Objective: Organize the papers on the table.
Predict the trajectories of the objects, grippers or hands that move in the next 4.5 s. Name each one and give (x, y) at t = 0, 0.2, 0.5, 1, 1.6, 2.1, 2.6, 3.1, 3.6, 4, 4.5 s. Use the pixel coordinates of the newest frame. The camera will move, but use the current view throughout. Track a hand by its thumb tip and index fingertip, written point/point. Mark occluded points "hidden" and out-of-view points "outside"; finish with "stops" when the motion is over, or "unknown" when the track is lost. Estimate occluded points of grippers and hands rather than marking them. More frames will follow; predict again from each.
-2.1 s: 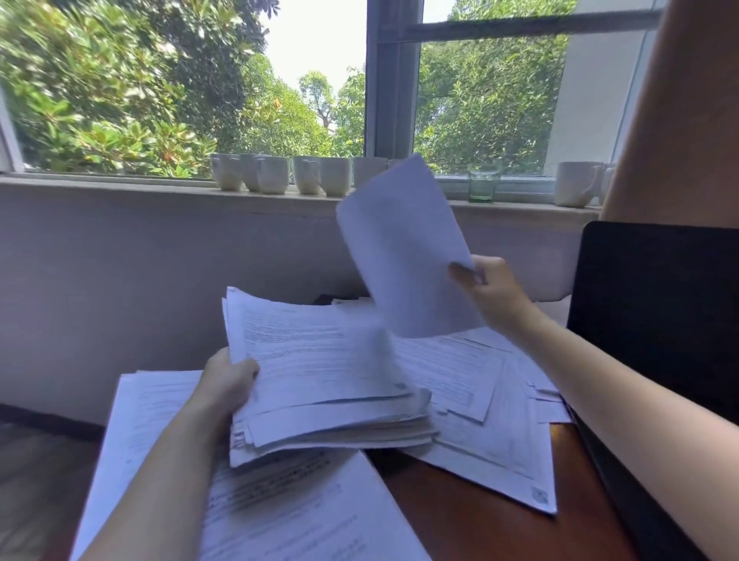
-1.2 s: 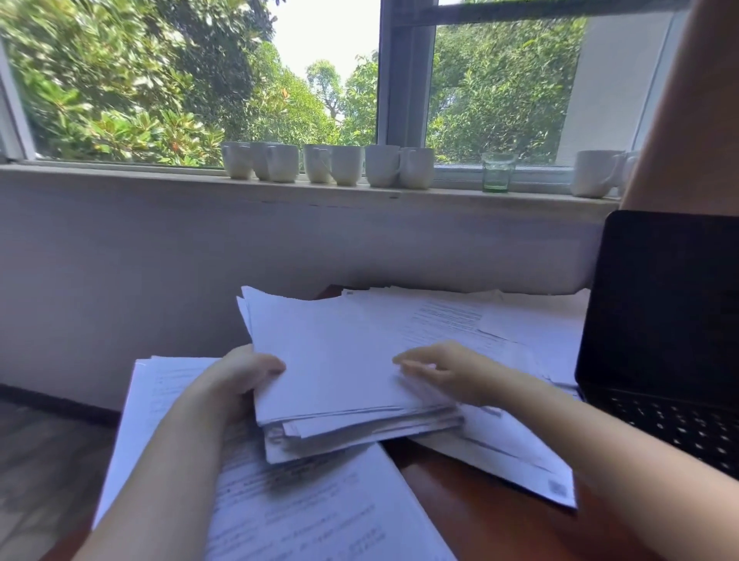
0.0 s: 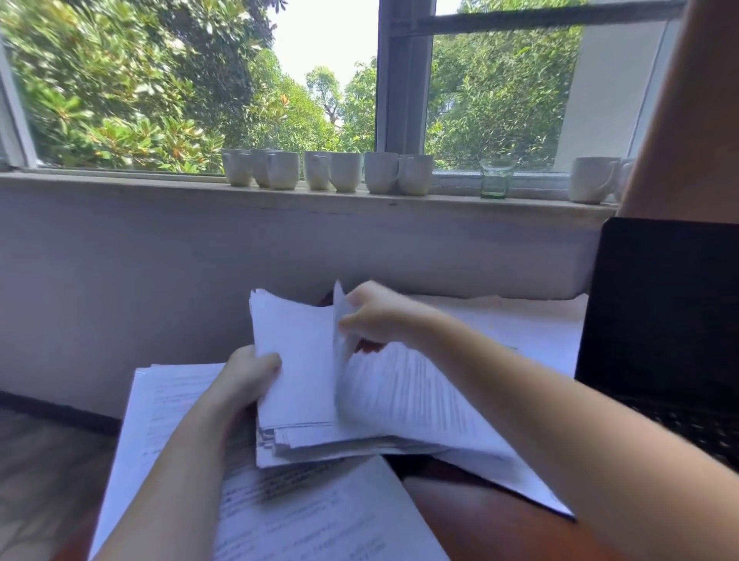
thick stack of papers: (329, 387) (333, 403) (343, 401) (340, 410) (330, 393) (337, 401) (337, 384) (303, 325) (324, 349) (340, 396) (345, 399)
sheet with printed paragraphs: (404, 387) (383, 396) (383, 377) (381, 373) (420, 341) (330, 369) (334, 364) (302, 304) (320, 330) (336, 390) (338, 390)
curled sheet with faint print: hidden hidden hidden hidden hidden hidden (443, 347) (425, 339) (420, 265) (354, 345) (355, 345)
left hand: (276, 357)/(287, 364) (272, 318)/(280, 350) (285, 371)/(283, 358) (281, 360)/(288, 343) (264, 353)/(271, 354) (279, 365)/(282, 375) (278, 361)/(278, 356) (244, 337)/(247, 338) (262, 346)/(266, 338) (289, 356)/(258, 329) (294, 346)/(299, 349)
right hand: (353, 328)/(344, 340) (292, 350)/(309, 384) (405, 348)/(409, 337) (415, 376)/(416, 346) (468, 305)/(467, 312) (391, 344)/(384, 349) (439, 397)/(439, 366) (448, 365)/(450, 369) (453, 286)/(475, 302) (409, 357)/(413, 344) (425, 379)/(412, 351)

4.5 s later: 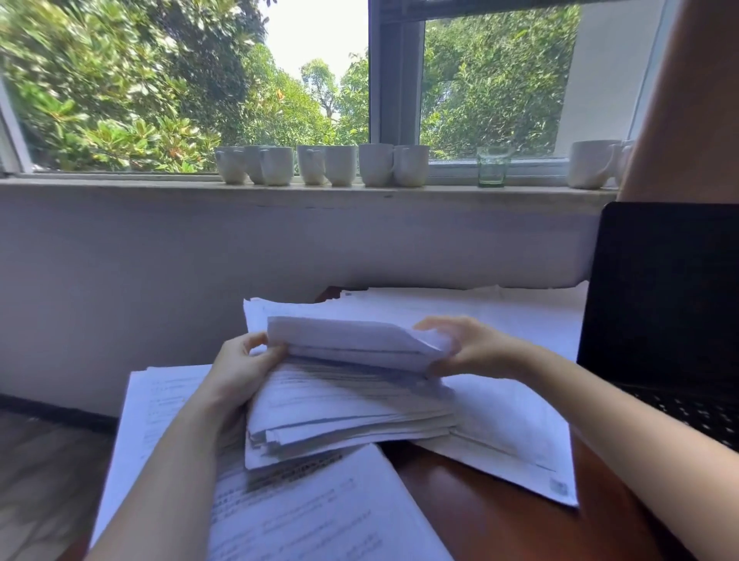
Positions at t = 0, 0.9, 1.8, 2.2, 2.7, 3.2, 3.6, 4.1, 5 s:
thick stack of papers: (343, 396) (343, 407) (336, 376) (312, 324) (334, 362) (347, 405) (345, 408) (335, 412) (343, 395)
sheet with printed paragraphs: (335, 387) (320, 396) hidden hidden hidden hidden hidden hidden hidden
curled sheet with faint print: (352, 341) (378, 289) (334, 365) (309, 314) (330, 351) (334, 430) (329, 434) (307, 424) hidden
sheet with faint printed table: hidden hidden (462, 340) (439, 352) (452, 306) (356, 372) (367, 368) (391, 374) (337, 371)
left hand: (291, 344)/(296, 347) (268, 341)/(268, 347) (272, 362)/(271, 354) (255, 340)/(249, 336) (269, 350)/(268, 340) (293, 316)/(298, 337) (290, 377)/(301, 354) (287, 351)/(294, 348) (282, 365)/(275, 359)
right hand: (423, 374)/(410, 346) (425, 258)/(419, 266) (430, 392)/(442, 384) (481, 399)/(482, 404) (456, 303)/(451, 304) (317, 307)/(320, 353) (392, 342)/(395, 311) (427, 318)/(433, 326) (393, 351)/(393, 356)

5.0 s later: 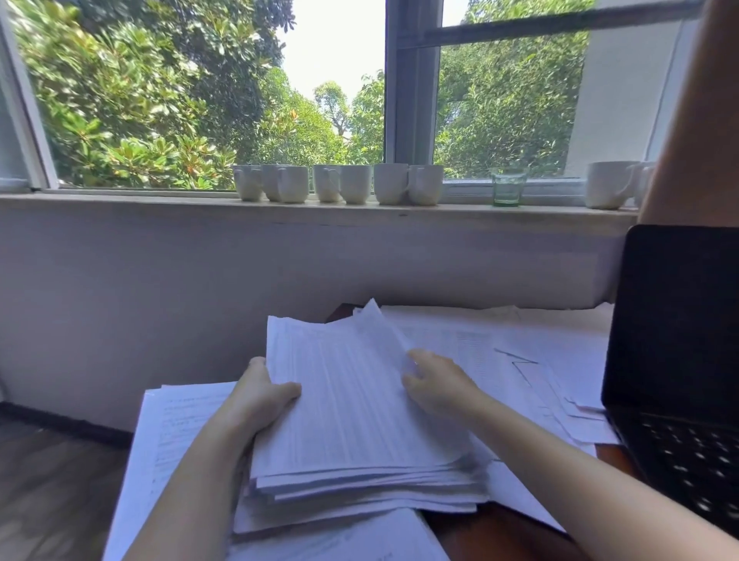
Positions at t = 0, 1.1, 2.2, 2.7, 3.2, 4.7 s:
thick stack of papers: (358, 419) (352, 412) (352, 421) (325, 379) (317, 376) (319, 381)
sheet with printed table: (468, 359) (472, 326) (350, 400) (320, 365) (315, 359) (314, 367)
white sheets with blank back: hidden hidden (441, 336) (441, 336) (414, 332) (424, 330)
left hand: (296, 386)/(289, 380) (290, 385)/(281, 373) (290, 389)/(297, 389) (259, 362)/(256, 349) (255, 358)/(249, 347) (256, 356)/(255, 352)
right hand: (409, 373)/(408, 378) (532, 328)/(521, 330) (408, 389)/(418, 379) (434, 359)/(444, 347) (440, 355)/(445, 339) (462, 344)/(453, 342)

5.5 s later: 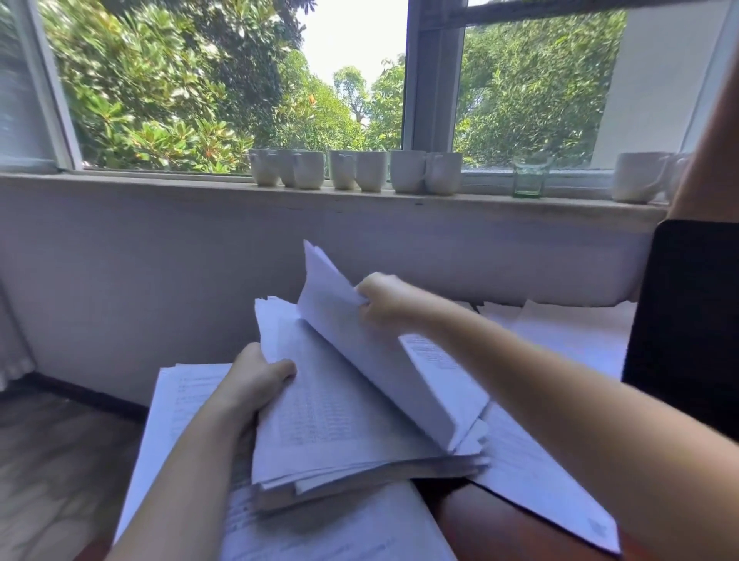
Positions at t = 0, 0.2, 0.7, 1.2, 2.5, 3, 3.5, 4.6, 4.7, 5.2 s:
thick stack of papers: (346, 411) (341, 420) (358, 402) (359, 399) (356, 419) (346, 414) (337, 412) (353, 405) (355, 407) (332, 346)
sheet with printed table: (323, 411) (283, 420) hidden hidden hidden hidden hidden hidden hidden hidden
white sheets with blank back: (387, 353) (349, 409) (349, 386) (356, 384) (340, 441) (303, 429) hidden hidden hidden hidden
printed form with QR code: (439, 353) (439, 353) (439, 353) (439, 343) (414, 386) (403, 386) (375, 429) (355, 395) (356, 399) (326, 339)
left hand: (286, 372)/(295, 375) (285, 343)/(292, 363) (282, 382)/(298, 380) (286, 372)/(293, 371) (283, 335)/(269, 364) (289, 336)/(259, 336) (310, 362)/(304, 368) (298, 373)/(303, 365) (294, 375)/(306, 364) (276, 345)/(270, 335)
right hand: (372, 314)/(372, 317) (311, 349)/(310, 351) (384, 342)/(385, 354) (477, 345)/(504, 338) (469, 337)/(464, 340) (448, 299)/(436, 308) (323, 313)/(314, 312) (403, 362)/(405, 342) (415, 362)/(409, 343) (473, 394)/(456, 353)

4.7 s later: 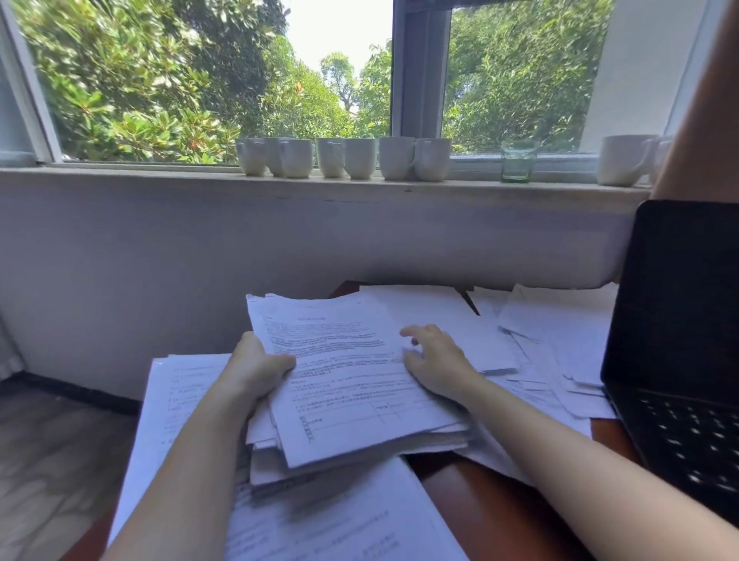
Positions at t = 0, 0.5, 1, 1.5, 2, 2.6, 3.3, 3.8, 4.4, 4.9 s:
thick stack of papers: (349, 391) (324, 332) (307, 319) (317, 330) (318, 343) (338, 372) (313, 349) (314, 343) (341, 369) (359, 400)
printed form with QR code: (346, 376) (316, 317) (303, 308) (312, 316) (316, 329) (329, 360) (308, 334) (309, 332) (337, 354) (343, 437)
small bunch of printed sheets: (439, 322) (439, 322) (424, 342) (449, 258) (457, 244) (452, 337) (450, 327) (484, 306) (517, 292) (411, 362)
left hand: (287, 362)/(299, 350) (268, 332)/(262, 323) (267, 331)/(259, 325) (268, 335)/(263, 327) (268, 337)/(264, 329) (280, 348)/(282, 335) (261, 339)/(256, 333) (262, 339)/(258, 333) (279, 345)/(280, 335) (292, 355)/(305, 360)
right hand: (406, 346)/(400, 328) (463, 375)/(447, 336) (460, 370)/(443, 343) (486, 286)/(489, 299) (493, 262)/(509, 290) (511, 337)/(505, 317) (494, 353)/(498, 351) (536, 316)/(528, 323) (528, 297)/(532, 321) (395, 399)/(394, 404)

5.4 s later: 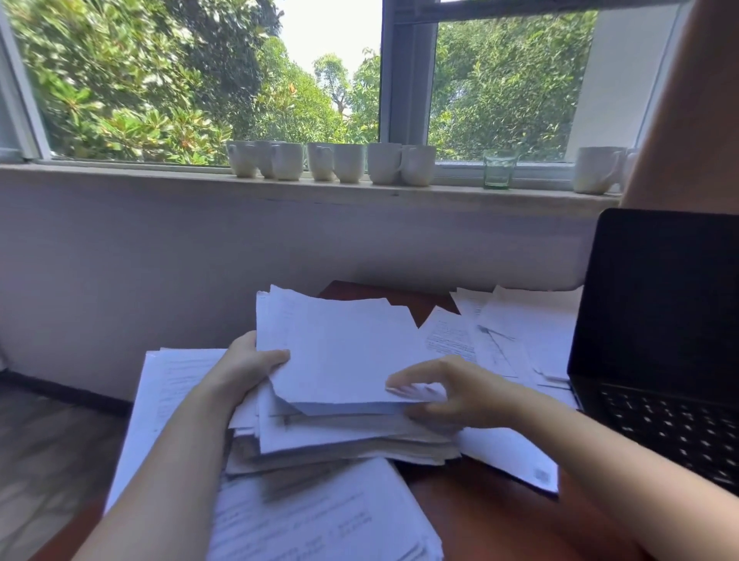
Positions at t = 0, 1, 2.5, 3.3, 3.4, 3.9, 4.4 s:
thick stack of papers: (341, 393) (339, 390) (345, 393) (340, 386) (340, 385) (351, 379) (336, 263)
printed form with QR code: (329, 433) (345, 422) (351, 417) hidden hidden hidden hidden
small bunch of printed sheets: (346, 353) (345, 349) (407, 256) (357, 387) (357, 389) (355, 385) (337, 269)
left hand: (284, 359)/(295, 351) (275, 356)/(289, 363) (248, 301)/(290, 330) (301, 346)/(299, 357) (290, 360)/(297, 360) (302, 353)/(303, 350) (237, 232)/(210, 196)
right hand: (405, 407)/(385, 390) (434, 346)/(413, 349) (477, 155)/(465, 165) (329, 276)/(333, 283) (323, 276)/(321, 265) (398, 354)/(414, 331) (415, 246)/(414, 215)

